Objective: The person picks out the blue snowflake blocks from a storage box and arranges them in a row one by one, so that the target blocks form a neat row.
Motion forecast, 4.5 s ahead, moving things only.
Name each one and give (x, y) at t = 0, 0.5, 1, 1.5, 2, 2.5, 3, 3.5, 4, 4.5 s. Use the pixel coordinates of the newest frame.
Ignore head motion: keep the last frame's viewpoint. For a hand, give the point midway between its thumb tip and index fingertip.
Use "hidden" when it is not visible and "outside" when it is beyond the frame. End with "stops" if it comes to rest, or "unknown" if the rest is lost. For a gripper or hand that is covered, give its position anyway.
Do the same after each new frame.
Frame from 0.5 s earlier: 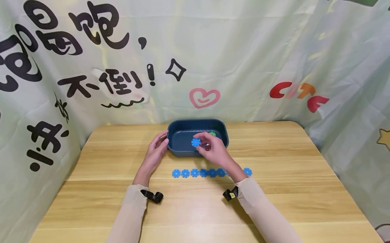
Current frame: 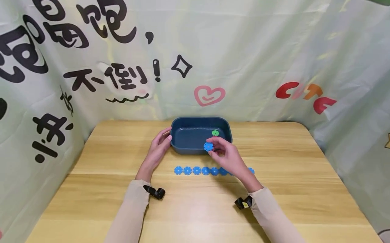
blue snowflake block: (208, 146) (212, 151) (217, 155) (222, 159) (232, 165) (241, 166) (246, 168) (250, 170) (256, 169) (261, 169)
right hand: (210, 148) (214, 152) (219, 157) (225, 162) (234, 166) (243, 168) (249, 170) (254, 171) (260, 171) (264, 171)

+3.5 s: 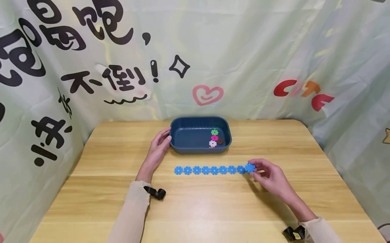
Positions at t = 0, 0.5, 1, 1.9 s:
blue snowflake block: (250, 168) (256, 168) (260, 167) (260, 169)
right hand: (253, 169) (259, 169) (263, 169) (263, 171)

